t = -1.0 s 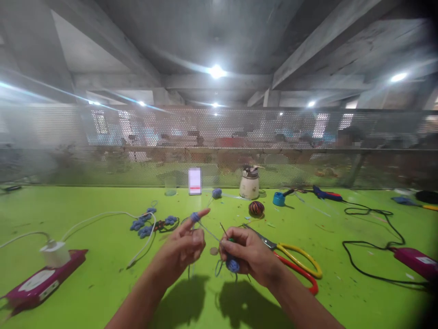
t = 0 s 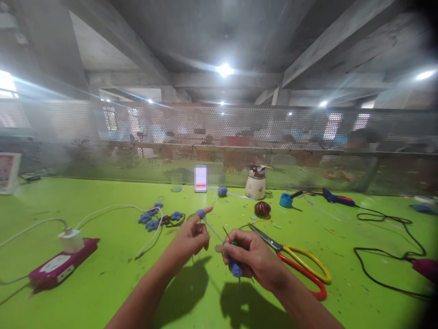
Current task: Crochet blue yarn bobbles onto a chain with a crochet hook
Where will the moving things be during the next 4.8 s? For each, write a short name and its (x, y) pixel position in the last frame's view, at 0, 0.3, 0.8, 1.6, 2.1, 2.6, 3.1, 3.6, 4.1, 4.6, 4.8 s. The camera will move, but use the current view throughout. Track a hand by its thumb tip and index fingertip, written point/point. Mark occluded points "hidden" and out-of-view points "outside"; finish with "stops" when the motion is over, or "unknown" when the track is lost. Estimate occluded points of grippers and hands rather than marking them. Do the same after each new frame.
green-handled crochet hook: (229, 238) (239, 228) (233, 229) (225, 233) (222, 237) (226, 233) (227, 241) (227, 239) (227, 237) (231, 231) (231, 233)
blue yarn bobble chain: (235, 269) (242, 253) (234, 254) (221, 254) (218, 254) (219, 250) (220, 257) (221, 256) (222, 252) (222, 246) (221, 246)
left hand: (211, 236)/(219, 225) (220, 246)/(212, 270) (219, 234)/(215, 210) (226, 246)/(207, 211) (222, 247)/(206, 210) (224, 248)/(208, 204) (225, 246)/(210, 211) (225, 247)/(209, 215) (225, 245)/(212, 214) (227, 250)/(212, 210) (227, 250)/(213, 210)
right hand: (224, 246)/(228, 249) (231, 233)/(235, 238) (224, 233)/(228, 241) (221, 237)/(221, 242) (221, 241)/(217, 240) (222, 242)/(220, 240) (221, 251)/(224, 250) (223, 253)/(226, 250) (223, 248)/(227, 248) (229, 240)/(229, 239) (225, 238)/(230, 243)

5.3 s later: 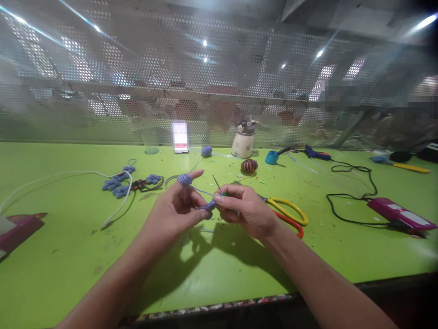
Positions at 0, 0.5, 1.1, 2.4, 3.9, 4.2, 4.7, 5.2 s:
left hand: (212, 210)/(202, 172) (211, 206)/(203, 178) (209, 206)/(199, 176) (214, 215)/(214, 184) (210, 211)/(209, 186) (211, 210)/(211, 188) (208, 210)/(207, 182) (211, 212)/(207, 174)

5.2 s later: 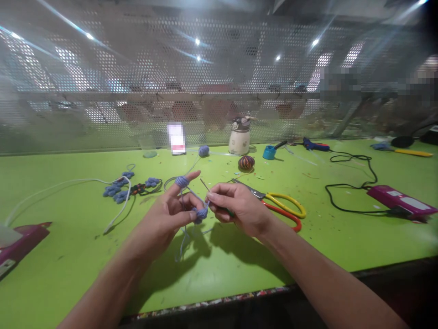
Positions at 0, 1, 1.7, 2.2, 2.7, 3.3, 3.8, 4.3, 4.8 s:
green-handled crochet hook: (209, 192) (201, 195) (211, 194) (217, 187) (216, 186) (209, 199) (203, 202) stops
blue yarn bobble chain: (201, 215) (195, 213) (209, 209) (212, 200) (209, 199) (203, 210) (194, 216) (191, 214) (190, 214)
left hand: (205, 211)/(200, 173) (204, 207)/(187, 168) (194, 192)/(196, 184) (160, 188)/(164, 203) (169, 178)/(175, 169) (182, 194)/(179, 209) (203, 200)/(200, 182) (201, 202)/(196, 177) (195, 202)/(196, 176)
right hand: (207, 195)/(213, 204) (205, 201)/(196, 203) (213, 201)/(210, 201) (216, 194)/(212, 193) (216, 193)/(212, 192) (210, 207)/(205, 206) (205, 209)/(195, 206) (205, 208)/(205, 205) (203, 206)/(204, 206)

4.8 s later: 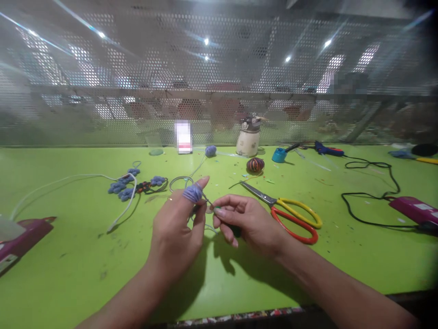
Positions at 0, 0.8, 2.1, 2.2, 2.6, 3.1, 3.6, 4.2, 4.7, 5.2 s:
green-handled crochet hook: (214, 207) (215, 207) (217, 208) (218, 208) (217, 205) (221, 203) (220, 202) (214, 206) (222, 197) (217, 200)
blue yarn bobble chain: (199, 218) (196, 219) (197, 223) (198, 223) (207, 220) (195, 221) (202, 226) (199, 219) (213, 216) (218, 215)
left hand: (205, 206)/(208, 178) (208, 201)/(199, 180) (207, 205)/(207, 188) (208, 207)/(209, 186) (212, 205)/(209, 180) (197, 202)/(197, 180) (213, 209)/(207, 187) (215, 211)/(199, 168) (211, 205)/(203, 177) (222, 210)/(203, 177)
right hand: (214, 211)/(214, 210) (217, 211)/(215, 212) (220, 212)/(218, 213) (218, 212)/(219, 213) (217, 206)/(218, 209) (224, 210)/(219, 209) (220, 208)/(220, 209) (215, 210)/(205, 202) (222, 202)/(217, 199) (217, 205)/(211, 203)

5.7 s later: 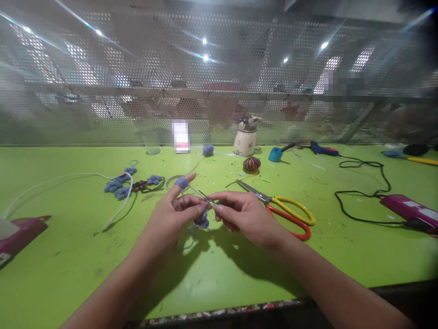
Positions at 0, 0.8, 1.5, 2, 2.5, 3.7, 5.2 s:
left hand: (212, 206)/(195, 176) (217, 211)/(198, 175) (211, 212)/(199, 181) (208, 206)/(202, 183) (212, 211)/(200, 185) (216, 209)/(197, 179) (209, 205)/(200, 178)

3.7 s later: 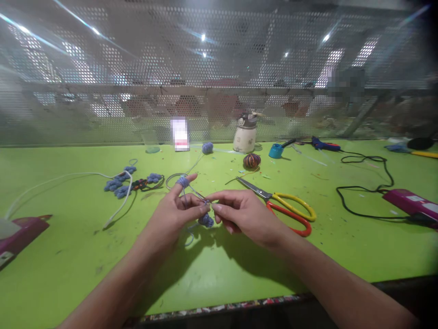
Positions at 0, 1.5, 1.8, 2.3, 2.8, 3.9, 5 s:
blue yarn bobble chain: (206, 220) (202, 218) (204, 215) (202, 216) (202, 217) (202, 223) (194, 205)
left hand: (215, 207)/(196, 176) (208, 202)/(198, 176) (196, 184)/(202, 178) (208, 195)/(202, 178) (207, 202)/(196, 175) (210, 206)/(203, 178) (205, 210)/(201, 177)
right hand: (212, 208)/(199, 201) (212, 205)/(202, 198) (214, 204)/(203, 197) (212, 204)/(202, 198) (213, 206)/(202, 200) (210, 206)/(200, 195) (216, 202)/(204, 192)

